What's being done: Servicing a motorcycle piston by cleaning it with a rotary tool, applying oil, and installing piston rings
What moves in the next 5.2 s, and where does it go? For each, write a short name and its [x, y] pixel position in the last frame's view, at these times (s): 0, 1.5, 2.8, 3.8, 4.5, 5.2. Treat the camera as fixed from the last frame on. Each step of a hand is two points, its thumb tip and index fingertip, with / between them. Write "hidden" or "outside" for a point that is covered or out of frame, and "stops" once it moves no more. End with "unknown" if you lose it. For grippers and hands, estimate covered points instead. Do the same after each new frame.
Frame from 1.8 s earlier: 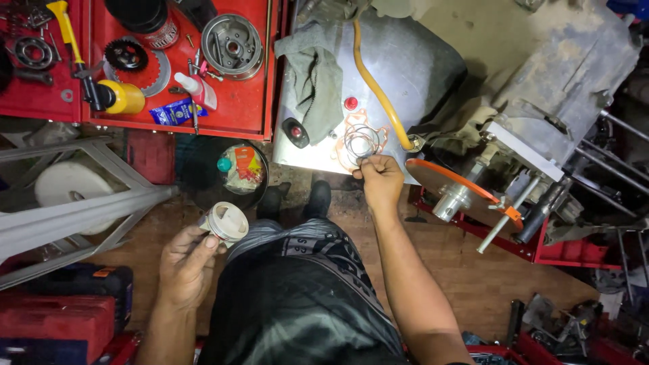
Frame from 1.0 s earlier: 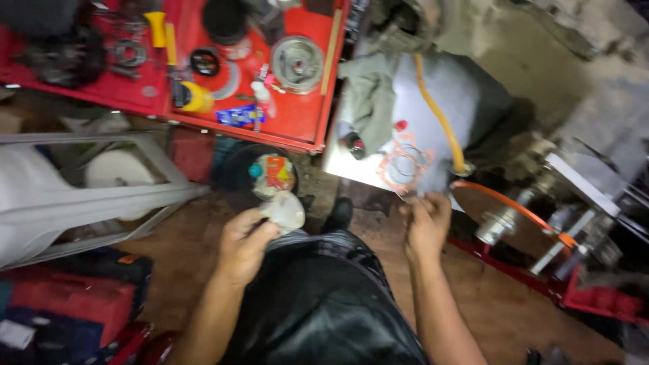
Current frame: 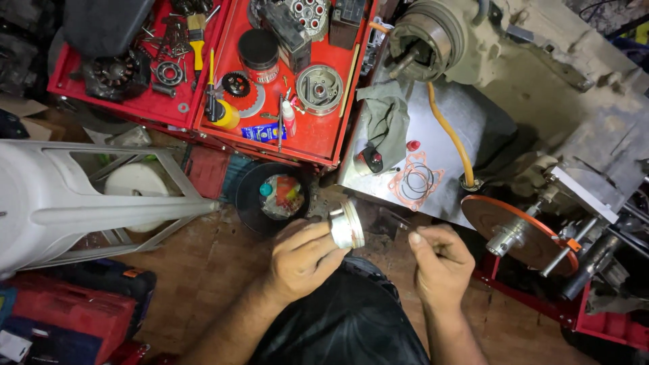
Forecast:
silver piston: [347, 225] [354, 233] [356, 229] [380, 247] [390, 263] [394, 267]
thin metal piston ring: [400, 220] [365, 231] [366, 230] [390, 246] [402, 263] [408, 266]
left hand: [346, 243]/[344, 238] [353, 255]/[353, 249] [348, 236]/[344, 225] [381, 271]/[376, 255] [385, 290]/[382, 273] [386, 294]/[379, 285]
right hand: [413, 236]/[421, 234] [373, 263]/[374, 257] [379, 223]/[378, 211] [396, 262]/[391, 212] [404, 280]/[396, 235] [402, 294]/[403, 238]

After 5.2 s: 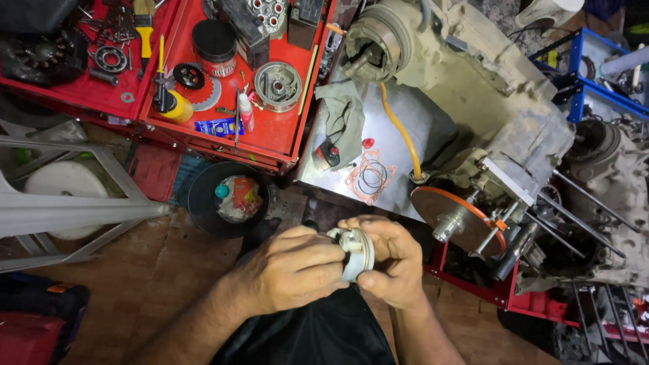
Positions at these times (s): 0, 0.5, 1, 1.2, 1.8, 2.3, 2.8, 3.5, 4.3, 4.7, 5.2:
silver piston: [354, 254] [360, 264] [365, 254] [368, 256] [352, 261] [303, 238] [286, 237] [259, 232] [247, 216] [268, 219] [267, 220]
thin metal piston ring: [367, 252] [376, 263] [379, 254] [382, 257] [361, 266] hidden hidden hidden hidden hidden hidden
left hand: [347, 281]/[339, 273] [348, 287]/[348, 281] [352, 275]/[347, 273] [358, 279]/[351, 274] [347, 285]/[343, 265] [289, 251]/[294, 229] [268, 255]/[271, 226] [237, 252]/[238, 221] [221, 232]/[229, 202] [244, 234]/[252, 205] [243, 235]/[252, 206]
right hand: [361, 279]/[362, 227] [373, 298]/[378, 243] [372, 285]/[374, 235] [372, 285]/[376, 236] [364, 315]/[368, 247] [361, 226]/[363, 217] [369, 182]/[368, 174] [370, 162]/[370, 161] [385, 166]/[382, 167] [387, 176]/[381, 166] [375, 180]/[372, 166]

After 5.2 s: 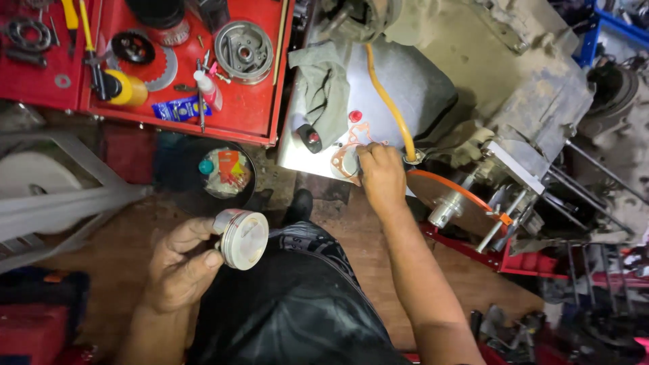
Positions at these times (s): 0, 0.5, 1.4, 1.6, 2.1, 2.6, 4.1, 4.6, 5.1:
silver piston: [241, 238] [231, 226] [228, 241] [227, 243] [244, 240] [322, 234] [326, 224] [285, 185] [312, 199]
thin metal piston ring: hidden hidden hidden hidden hidden [351, 224] [381, 213] [358, 232] [334, 240]
left hand: [214, 260]/[221, 225] [207, 242]/[211, 207] [198, 250]/[200, 220] [199, 252]/[199, 224] [223, 246]/[217, 224] [311, 227]/[309, 218] [327, 249]/[318, 242] [293, 221]/[276, 195] [334, 262]/[304, 204]
right hand: [365, 163]/[361, 147] [364, 161]/[362, 155] [378, 140]/[375, 139] [373, 137]/[372, 138] [383, 176]/[389, 178] [373, 220]/[365, 219] [389, 220]/[396, 223] [356, 228]/[363, 225] [339, 219]/[347, 220]

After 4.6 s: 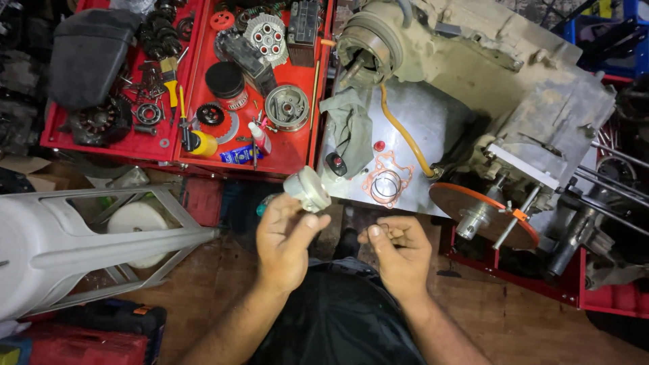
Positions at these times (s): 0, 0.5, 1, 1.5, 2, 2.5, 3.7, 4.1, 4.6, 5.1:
silver piston: [307, 190] [331, 201] [328, 204] [339, 223] [334, 226] [334, 224] [333, 220] [332, 221] [338, 221] [340, 218]
thin metal piston ring: [371, 227] [353, 239] [355, 242] [358, 221] [346, 226] [344, 223] [345, 218] stops
left hand: [315, 220]/[301, 199] [353, 257]/[325, 206] [341, 247]/[323, 208] [339, 246]/[332, 238] [338, 248]/[330, 245] [338, 245]/[330, 243] [338, 242]/[331, 236] [337, 243]/[330, 237] [337, 248]/[330, 235] [330, 231]/[331, 209]
right hand: [373, 228]/[380, 225] [360, 224]/[368, 225] [373, 241]/[369, 235] [377, 240]/[377, 241] [352, 254]/[359, 251] [350, 252]/[355, 250] [350, 247]/[357, 244] [349, 247]/[355, 243] [348, 248]/[362, 246] [358, 209]/[355, 193]

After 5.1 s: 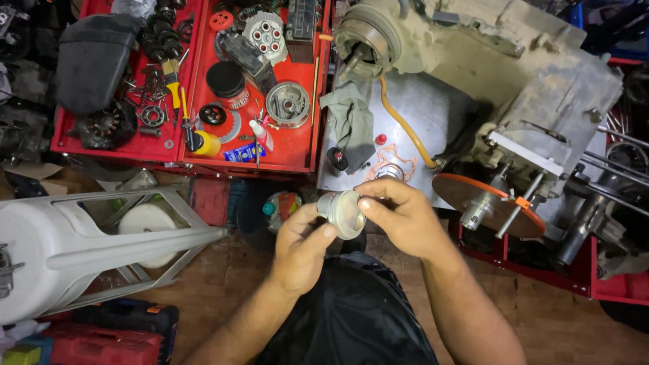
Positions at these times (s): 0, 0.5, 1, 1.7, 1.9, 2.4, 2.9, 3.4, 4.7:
silver piston: [343, 213] [341, 221] [352, 235] [346, 250] [346, 249] [351, 244] [350, 237] [348, 239] [324, 228]
thin metal piston ring: [351, 214] [347, 221] [362, 235] [357, 250] [357, 249] [361, 243] [359, 239] [357, 242] [330, 227]
left hand: [333, 227]/[333, 205] [324, 234]/[328, 213] [353, 263]/[343, 240] [347, 276]/[339, 257] [346, 273]/[339, 257] [349, 267]/[343, 252] [349, 265]/[342, 244] [345, 265]/[342, 236] [307, 250]/[303, 230]
right hand: [360, 204]/[357, 188] [362, 211]/[360, 198] [367, 251]/[361, 200] [357, 267]/[347, 217] [356, 265]/[347, 219] [357, 261]/[350, 215] [356, 271]/[354, 203] [351, 276]/[356, 221] [338, 249]/[338, 222]

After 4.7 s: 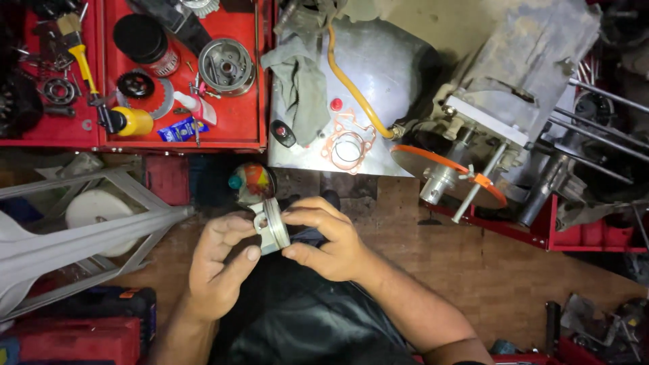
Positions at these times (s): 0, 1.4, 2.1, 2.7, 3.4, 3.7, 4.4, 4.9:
silver piston: [271, 226] [202, 232] [230, 193] [251, 192] [195, 194] [203, 195] [202, 190] [209, 187]
black oil bottle with red nozzle: [283, 134] [293, 142] [303, 162] [281, 197] [228, 222] [212, 226] [203, 223] [216, 217]
left hand: [254, 251]/[247, 229] [166, 244]/[173, 233] [219, 213]/[215, 180] [248, 206]/[245, 190] [197, 217]/[177, 213] [210, 219]/[192, 215] [208, 214]/[191, 211] [207, 211]/[192, 206]
right hand: [287, 251]/[286, 218] [294, 159]/[305, 132] [312, 177]/[305, 150] [305, 203]/[282, 176] [269, 225]/[275, 199] [258, 231]/[264, 205] [248, 225]/[259, 203] [259, 221]/[267, 199]

